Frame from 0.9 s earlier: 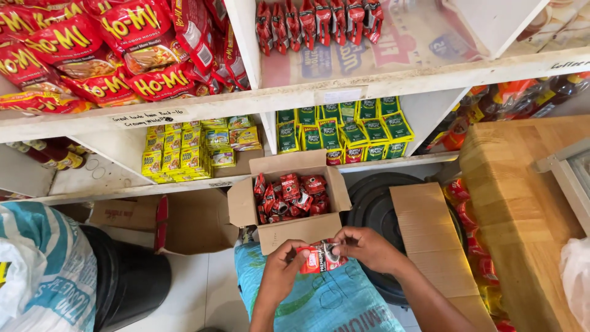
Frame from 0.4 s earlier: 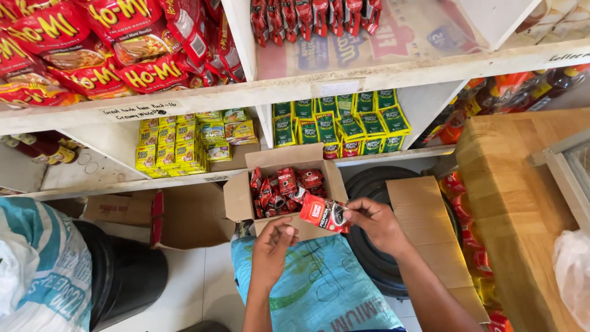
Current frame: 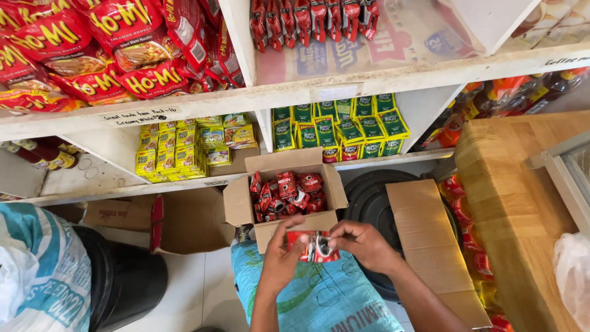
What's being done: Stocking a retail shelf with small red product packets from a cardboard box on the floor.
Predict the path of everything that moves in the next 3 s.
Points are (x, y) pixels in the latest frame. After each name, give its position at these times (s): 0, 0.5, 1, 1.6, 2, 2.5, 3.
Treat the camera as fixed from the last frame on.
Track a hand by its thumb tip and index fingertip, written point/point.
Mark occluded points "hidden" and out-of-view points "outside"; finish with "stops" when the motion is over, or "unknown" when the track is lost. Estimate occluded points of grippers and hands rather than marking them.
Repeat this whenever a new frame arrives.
small red coffee packet: (313, 246) (321, 253) stops
left hand: (303, 235)/(301, 222) (312, 247)/(308, 246) (311, 250)/(307, 250) (310, 248)/(308, 248) (309, 244)/(307, 245) stops

